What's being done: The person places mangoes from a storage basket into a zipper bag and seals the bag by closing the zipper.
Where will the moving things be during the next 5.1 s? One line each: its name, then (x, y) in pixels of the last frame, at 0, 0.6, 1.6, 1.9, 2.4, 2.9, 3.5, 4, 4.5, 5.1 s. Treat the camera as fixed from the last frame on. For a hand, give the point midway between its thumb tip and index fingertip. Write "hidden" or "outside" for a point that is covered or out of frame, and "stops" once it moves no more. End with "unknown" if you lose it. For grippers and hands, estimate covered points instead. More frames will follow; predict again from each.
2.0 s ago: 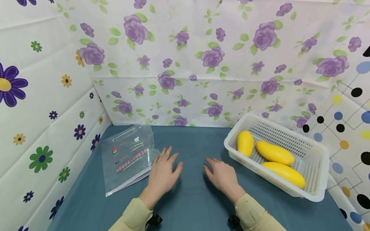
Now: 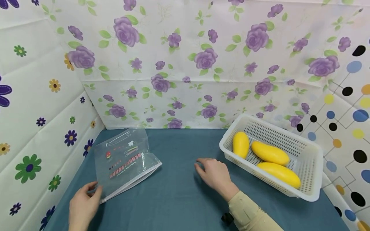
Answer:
clear zipper bag with red lettering: (123, 163) (123, 163) (123, 163) (123, 163) (124, 162) (124, 161) (128, 160) (150, 160) (164, 157) (174, 156)
left hand: (98, 183) (98, 195) (109, 190) (109, 190) (115, 186) (113, 186) (114, 184) (127, 182) (143, 178) (151, 176)
right hand: (193, 161) (194, 161) (196, 163) (197, 164) (196, 163) (196, 164) (196, 164) (199, 164) (203, 163) (207, 163)

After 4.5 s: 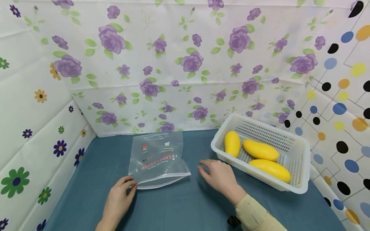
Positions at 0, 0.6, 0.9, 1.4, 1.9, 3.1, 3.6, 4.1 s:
clear zipper bag with red lettering: (157, 160) (166, 159) stops
left hand: (137, 183) (145, 181) (145, 181) (147, 179) (151, 178) stops
right hand: (196, 164) (200, 164) (198, 164) (199, 164) (200, 164) (204, 164) (209, 158) (216, 150)

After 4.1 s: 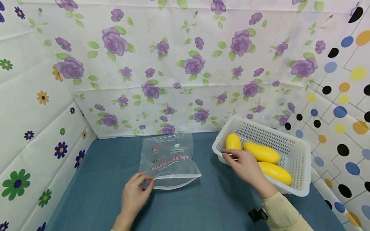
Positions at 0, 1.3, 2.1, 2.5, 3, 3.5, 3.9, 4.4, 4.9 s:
right hand: (218, 152) (234, 137) (230, 138) stops

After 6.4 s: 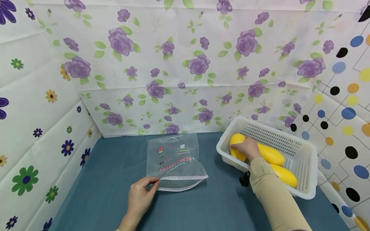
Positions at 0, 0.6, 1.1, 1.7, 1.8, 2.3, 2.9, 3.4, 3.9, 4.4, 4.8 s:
yellow mango: (238, 147) (238, 147) (238, 147) (238, 146) (238, 146) (242, 142) (245, 141) (244, 139) (233, 142) (216, 160) (208, 171)
right hand: (235, 142) (236, 141) (237, 140) (237, 138) (237, 138) (244, 133) (249, 134) (250, 131) (237, 134) (221, 149) (214, 160)

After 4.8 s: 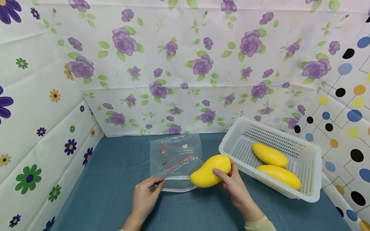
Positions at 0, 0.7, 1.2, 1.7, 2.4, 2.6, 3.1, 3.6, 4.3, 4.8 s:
yellow mango: (211, 172) (210, 174) (212, 178) (211, 183) (205, 187) (201, 189) (195, 189) (190, 188) (187, 187) (186, 180)
right hand: (216, 161) (216, 164) (219, 167) (218, 173) (213, 178) (210, 180) (203, 182) (198, 181) stops

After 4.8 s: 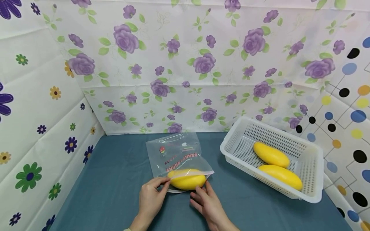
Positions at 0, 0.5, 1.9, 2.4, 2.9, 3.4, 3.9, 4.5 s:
yellow mango: (187, 180) (186, 180) (186, 172) (185, 169) (184, 164) (179, 158) stops
right hand: (200, 181) (204, 186) (194, 178) (193, 175) (189, 171) (186, 164) (185, 164) (182, 163)

